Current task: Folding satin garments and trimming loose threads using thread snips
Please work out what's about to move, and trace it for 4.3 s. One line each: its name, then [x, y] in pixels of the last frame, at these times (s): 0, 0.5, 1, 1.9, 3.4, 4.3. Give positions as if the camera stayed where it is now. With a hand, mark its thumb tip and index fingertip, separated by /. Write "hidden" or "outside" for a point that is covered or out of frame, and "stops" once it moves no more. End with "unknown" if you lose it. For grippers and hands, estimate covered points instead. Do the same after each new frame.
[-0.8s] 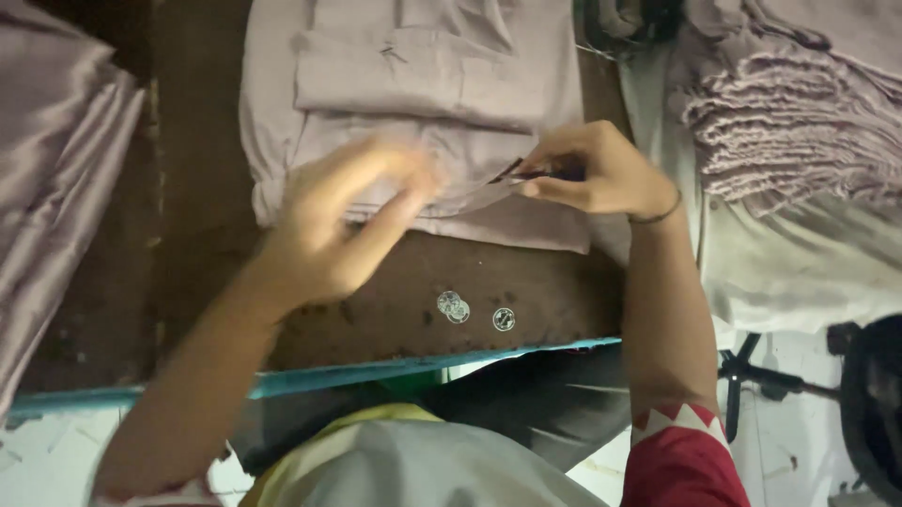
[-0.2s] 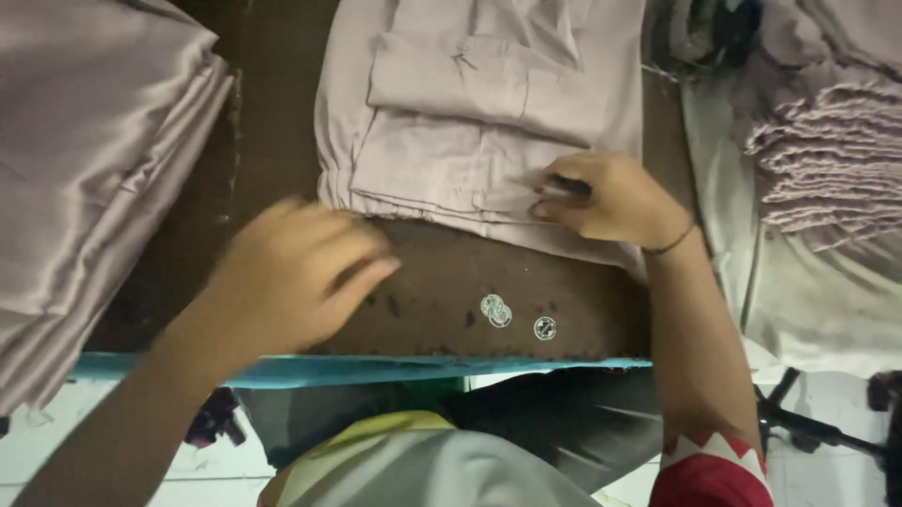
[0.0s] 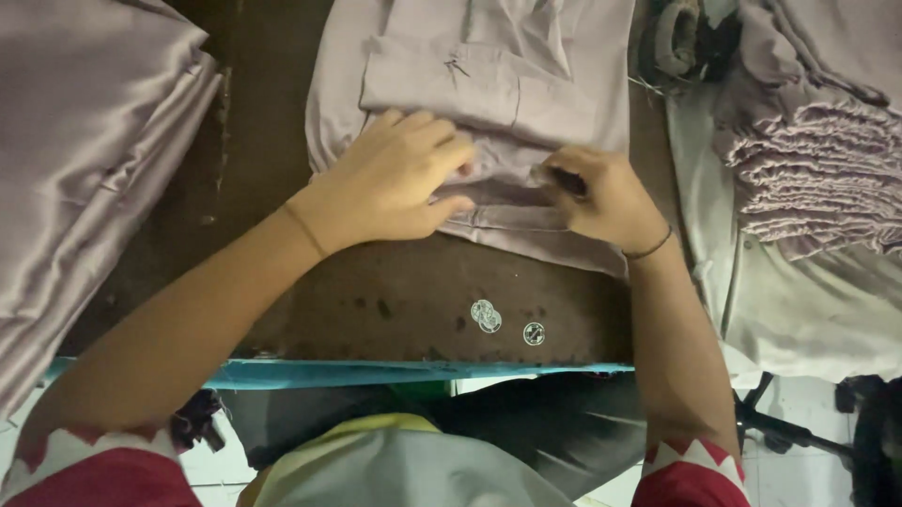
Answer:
black thread snips: [564, 179] [561, 158] [561, 156] [520, 201] [525, 200] [520, 207]
left hand: [464, 211]/[462, 171] [466, 215]/[464, 202] [474, 213]/[467, 207] [476, 201]/[464, 197] [471, 208]/[464, 203] [468, 214]/[476, 196]
right hand: [555, 186]/[542, 184] [541, 159]/[553, 148] [540, 164]/[550, 141] [500, 214]/[503, 192] [505, 213]/[514, 197] [506, 222]/[512, 203]

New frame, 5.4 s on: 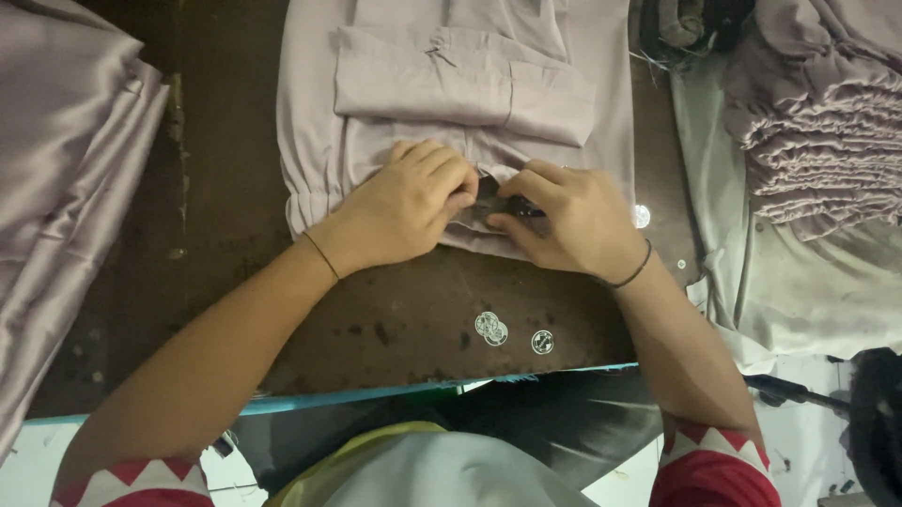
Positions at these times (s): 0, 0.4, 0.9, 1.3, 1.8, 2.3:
black thread snips: [513, 206] [513, 213] [519, 210] [526, 202] [530, 184] [510, 211]
folded mauve satin trousers with pocket: [455, 120] [455, 119] [464, 121] [473, 129] [465, 125] [456, 123]
left hand: [476, 199]/[463, 194] [470, 200]/[456, 199] [274, 364]/[282, 366] [374, 350]/[359, 351] [449, 218]/[454, 200] [453, 202]/[445, 203]
right hand: [498, 219]/[504, 199] [490, 224]/[497, 200] [498, 224]/[505, 194] [497, 220]/[504, 191] [503, 193]/[506, 163] [481, 225]/[490, 198]

